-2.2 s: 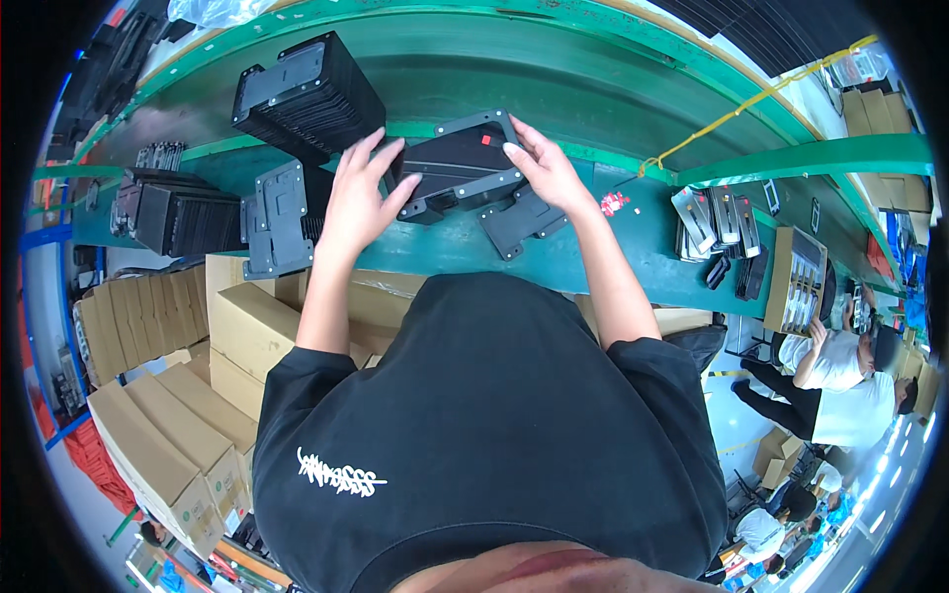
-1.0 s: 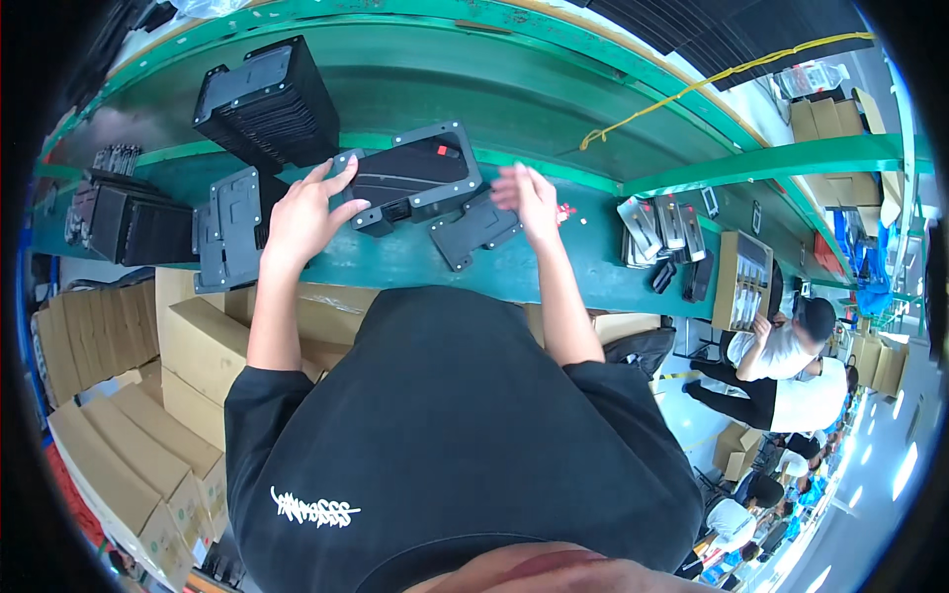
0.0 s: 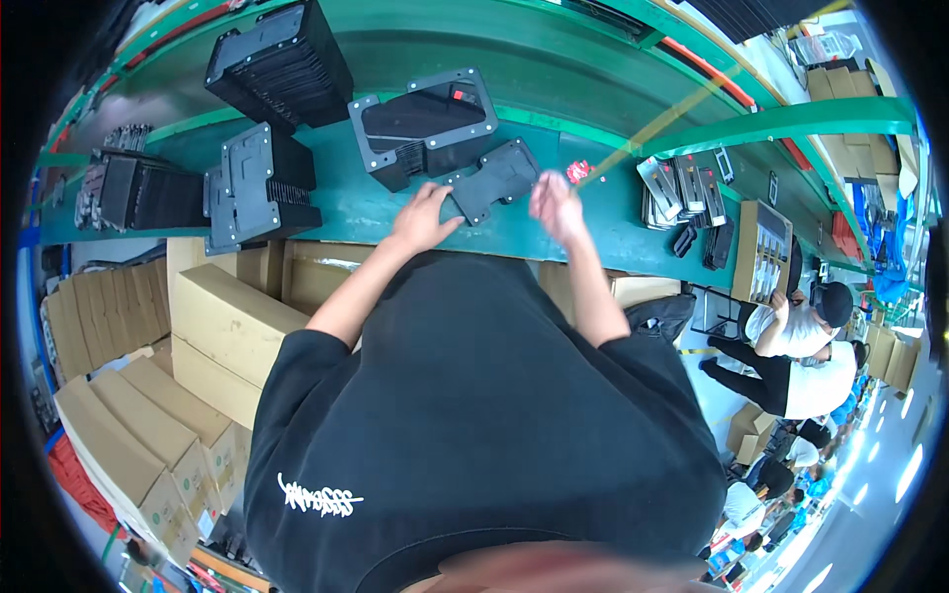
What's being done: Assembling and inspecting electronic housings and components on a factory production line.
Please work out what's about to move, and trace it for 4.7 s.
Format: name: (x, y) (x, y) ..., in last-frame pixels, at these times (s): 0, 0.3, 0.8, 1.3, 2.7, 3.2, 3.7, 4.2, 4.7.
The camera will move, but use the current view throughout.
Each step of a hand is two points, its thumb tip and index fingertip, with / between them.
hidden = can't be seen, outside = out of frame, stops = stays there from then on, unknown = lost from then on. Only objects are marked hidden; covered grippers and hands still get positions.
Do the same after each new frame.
black plastic tray: (492, 181) (504, 175) (506, 176) (442, 126) (426, 116) stops
thin tool on yellow cord: (552, 196) (516, 223) (509, 210) (481, 177) (579, 144) stops
left hand: (459, 220)/(448, 188) (481, 226)/(468, 170) (478, 226)/(470, 172) (401, 181)/(402, 86) (403, 166)/(384, 83) (405, 165)/(385, 83) (271, 205)/(233, 185) (256, 169)/(218, 167) (254, 164)/(221, 165)
right hand: (551, 174)/(538, 177) (522, 210)/(511, 210) (512, 195)/(499, 199) (502, 167)/(482, 179) (698, 587)/outside outside (521, 230)/(525, 203) (491, 236)/(533, 189) (491, 235)/(542, 200)

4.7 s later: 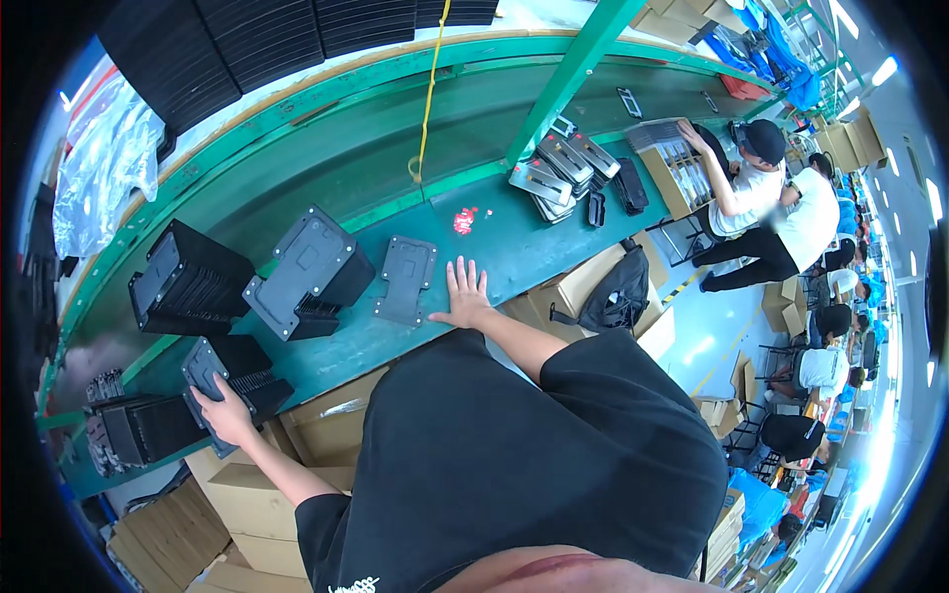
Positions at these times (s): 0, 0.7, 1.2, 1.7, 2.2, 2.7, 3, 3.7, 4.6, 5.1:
clear plastic water bottle: hidden hidden hidden outside outside outside outside outside (487, 326) (339, 440)
white bottle cap: hidden hidden hidden hidden hidden hidden hidden hidden (530, 310) (369, 391)
left hand: (214, 376)/(191, 388) (214, 377)/(191, 389) (215, 378)/(192, 389) (216, 378)/(193, 388) (214, 379)/(192, 390) (211, 428)/(199, 431) (324, 435)/(325, 434) (427, 429)/(428, 438) (505, 357)/(504, 303) (360, 487)/(352, 416)
right hand: (430, 320)/(453, 264) (431, 319)/(452, 262) (458, 291)/(464, 288) (461, 278)/(470, 286) (592, 176)/(591, 149) outside outside outside (517, 312)/(534, 306) (383, 393)/(351, 375)

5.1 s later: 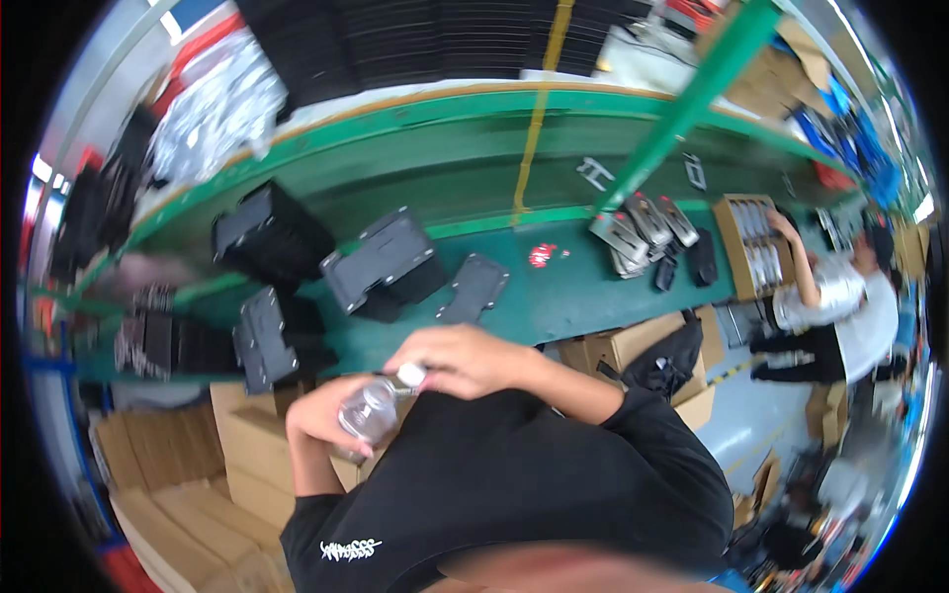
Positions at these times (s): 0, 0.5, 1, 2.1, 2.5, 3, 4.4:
clear plastic water bottle: (368, 412) (251, 387) (124, 400) (454, 390) (484, 368) (608, 282) hidden
white bottle cap: (411, 375) (479, 268) hidden (522, 378) (552, 356) (634, 237) hidden
left hand: (372, 455)/(388, 394) (253, 339)/(113, 377) unknown
right hand: (422, 381)/(400, 356) (478, 282)/(464, 259) (479, 280)/(465, 260) (527, 392)/(529, 350) (543, 363)/(552, 352) (615, 300)/(620, 272) (576, 223)/(570, 219)

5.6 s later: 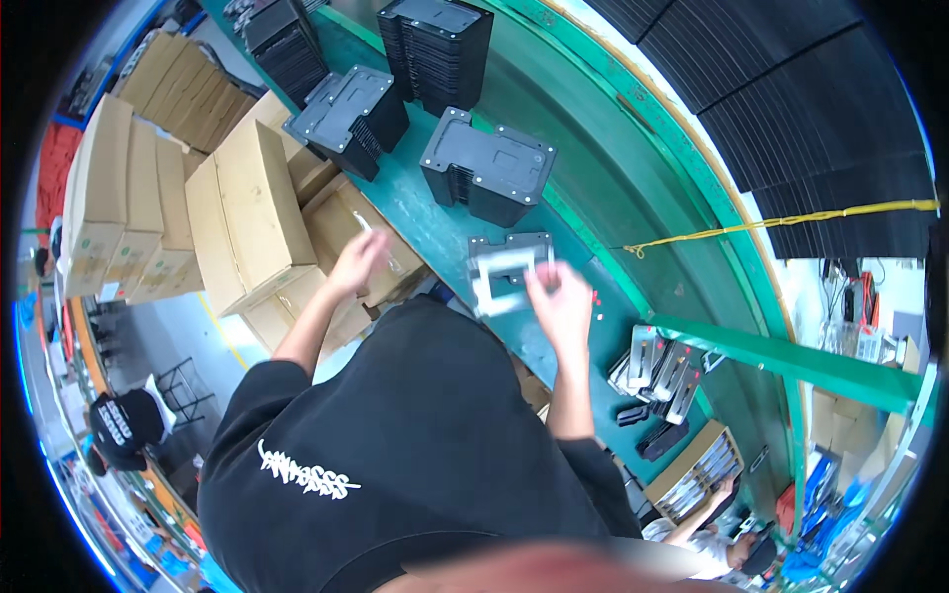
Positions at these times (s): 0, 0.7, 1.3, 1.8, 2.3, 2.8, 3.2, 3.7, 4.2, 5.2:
silver metal frame: (509, 279) (479, 149) (497, 162) (497, 162) (497, 162) (497, 162) (497, 162) (497, 162) (497, 162) hidden
black glass panel with silver back: (642, 356) (642, 356) (644, 349) (519, 259) (503, 269) (471, 224) (485, 170) (509, 149) (524, 153) (508, 159)
left hand: (380, 242)/(386, 244) (468, 148)/(473, 119) (422, 231)/(429, 236) (519, 284)/(532, 268) (495, 287)/(519, 244) (446, 199)/(487, 224) (458, 162)/(492, 172) (488, 162)/(502, 120) (502, 169)/(518, 126) (477, 162)/(493, 118)
right hand: (532, 273)/(545, 272) (495, 169)/(512, 172) (628, 360)/(640, 362) (506, 296)/(511, 285) (531, 268)/(526, 263) (553, 270)/(564, 256) (488, 234)/(477, 218) (571, 187)/(576, 175) (556, 172)/(565, 161) (540, 180)/(558, 168)

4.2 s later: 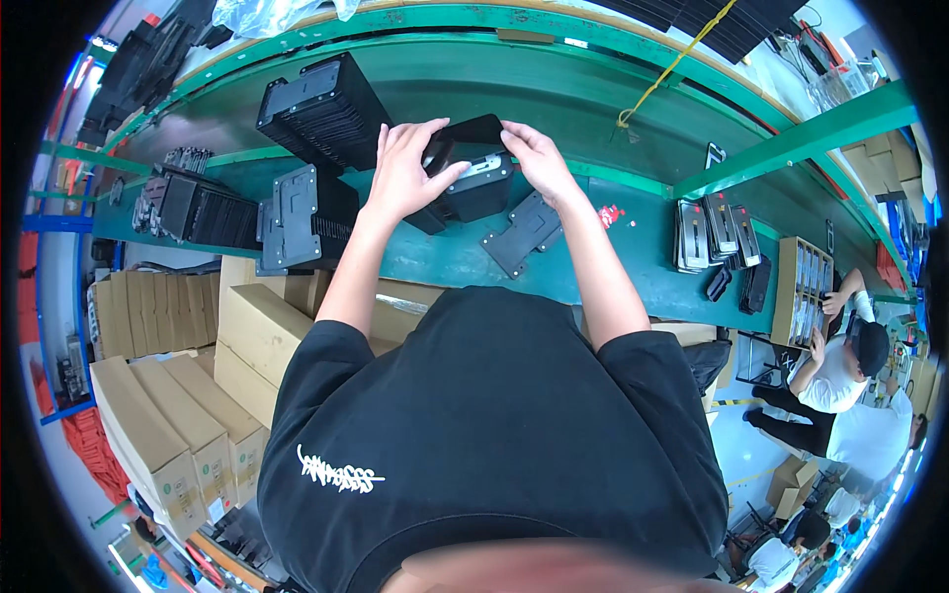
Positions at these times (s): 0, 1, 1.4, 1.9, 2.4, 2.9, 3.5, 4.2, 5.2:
black plastic tray: (525, 233) (525, 233) (525, 233) (525, 233) (525, 233) (525, 233) (525, 233) (541, 232) (475, 210)
thin tool on yellow cord: (615, 130) (615, 130) (615, 130) (615, 130) (598, 253) (615, 241) (579, 262) (550, 257) (577, 279)
black glass panel with silver back: (464, 139) (454, 155) (443, 160) stops
left hand: (459, 166)/(442, 122) (434, 176)/(416, 132) (406, 182)/(403, 148) (437, 242)/(426, 235) (523, 277)/(500, 222) (519, 277)/(498, 222) (517, 279)/(497, 222) (515, 279)/(497, 222) (427, 256)/(454, 176)
right hand: (502, 134)/(502, 120) (496, 150)/(501, 130) (499, 155)/(498, 128) (577, 231)/(583, 216) (592, 237)/(587, 257) (609, 245)/(608, 247) (577, 256)/(570, 250) (550, 256)/(545, 251) (561, 273)/(554, 279)

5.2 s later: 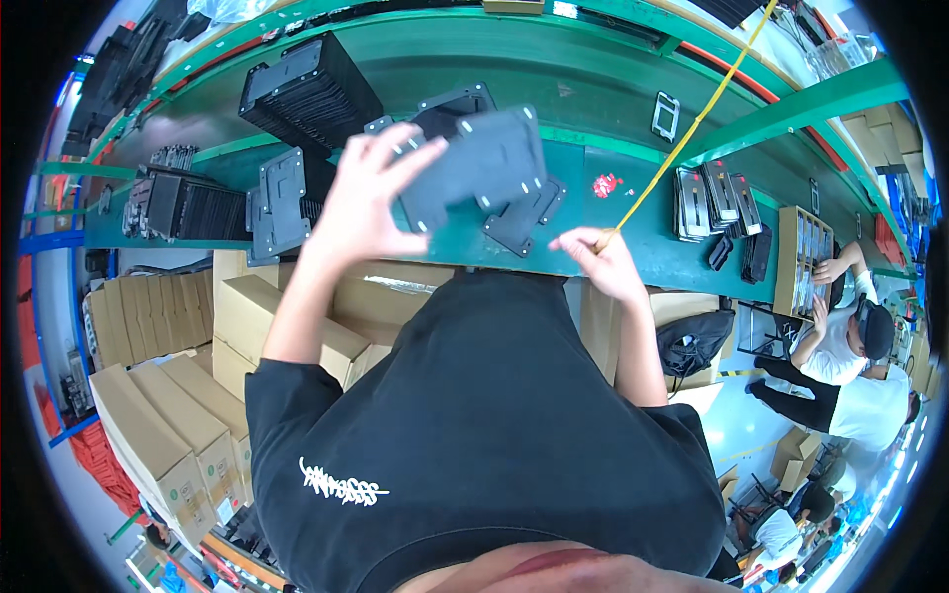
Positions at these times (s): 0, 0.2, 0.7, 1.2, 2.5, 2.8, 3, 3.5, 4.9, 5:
black plastic tray: (466, 166) (430, 134) (440, 131) (435, 131) (433, 134) stops
thin tool on yellow cord: (578, 246) (585, 221) (640, 160) (611, 138) stops
silver metal frame: (666, 116) (666, 116) (666, 116) (658, 103) (633, 129) (494, 141) (424, 121) (423, 133) stops
black glass panel with silver back: (692, 203) (692, 203) (692, 203) (692, 203) (692, 203) (692, 203) (692, 203) (692, 203) (540, 233) (540, 235)
left hand: (420, 231)/(443, 145) (384, 192)/(392, 109) (387, 196)/(393, 111) (390, 196)/(372, 101) (408, 194)/(360, 108) (406, 169)/(364, 114) (396, 138)/(368, 110) (383, 141)/(365, 121) (545, 254)/(551, 214) (544, 260)/(552, 215)
right hand: (560, 242)/(553, 250) (572, 216)/(564, 221) (617, 181)/(629, 152) (629, 138)/(632, 131) (641, 142)/(642, 149) (522, 136)/(529, 130) (463, 111)/(473, 101) (470, 136)/(472, 125) (563, 227)/(559, 216) (566, 222)/(561, 213)

